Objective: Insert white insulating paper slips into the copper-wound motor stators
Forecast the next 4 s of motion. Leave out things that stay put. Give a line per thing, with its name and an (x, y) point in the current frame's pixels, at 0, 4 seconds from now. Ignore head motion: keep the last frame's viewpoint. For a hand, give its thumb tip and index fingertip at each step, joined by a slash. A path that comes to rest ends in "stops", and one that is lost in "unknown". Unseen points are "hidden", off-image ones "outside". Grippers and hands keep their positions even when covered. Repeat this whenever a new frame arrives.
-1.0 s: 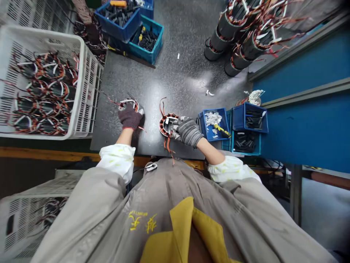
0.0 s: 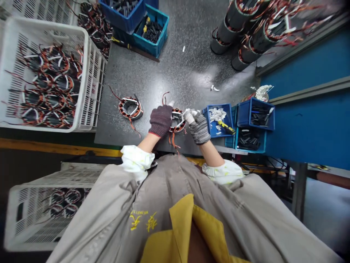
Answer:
copper-wound stator with red leads: (176, 120) (154, 90)
left hand: (169, 114)/(170, 104) (165, 123)/(163, 119)
right hand: (181, 113)/(178, 114) (169, 123)/(169, 125)

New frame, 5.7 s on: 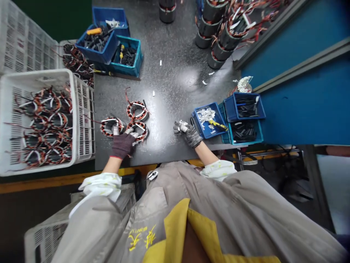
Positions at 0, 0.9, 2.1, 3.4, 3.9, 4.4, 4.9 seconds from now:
copper-wound stator with red leads: (137, 132) (128, 128) stops
left hand: (136, 141)/(139, 137) (184, 140)/(186, 130) (187, 142)/(185, 138) (191, 141)/(187, 138) (182, 140)/(179, 135) (166, 136)/(165, 132) (164, 138)/(163, 134)
right hand: (175, 122)/(178, 125) (182, 137)/(179, 140) (188, 135)/(185, 133) (191, 139)/(188, 138) (213, 126)/(213, 124) (217, 127)/(217, 124) (221, 125)/(221, 120)

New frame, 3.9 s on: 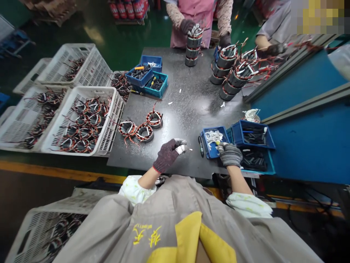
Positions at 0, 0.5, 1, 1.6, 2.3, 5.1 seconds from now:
left hand: (187, 147)/(185, 144) (174, 144)/(174, 141) (171, 146)/(172, 143) (166, 150)/(167, 146) (165, 142)/(162, 136) (190, 119)/(194, 113)
right hand: (220, 147)/(220, 145) (224, 148)/(225, 146) (227, 146)/(228, 143) (226, 148)/(223, 144) (221, 122)/(224, 117) unknown

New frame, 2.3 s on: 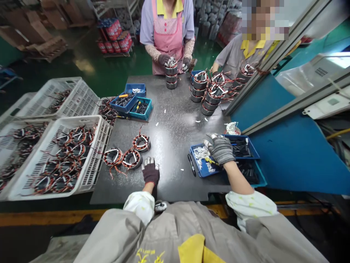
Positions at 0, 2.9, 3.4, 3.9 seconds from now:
stack of copper-wound stators: hidden (178, 132) (174, 141) (173, 157)
left hand: (155, 165)/(152, 158) (176, 140)/(180, 133) (172, 149)/(174, 144) (163, 164)/(169, 154)

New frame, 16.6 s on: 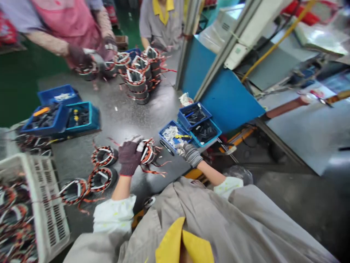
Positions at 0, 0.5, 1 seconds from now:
left hand: (142, 143)/(144, 138) (140, 142)/(138, 140) (139, 146)/(138, 143)

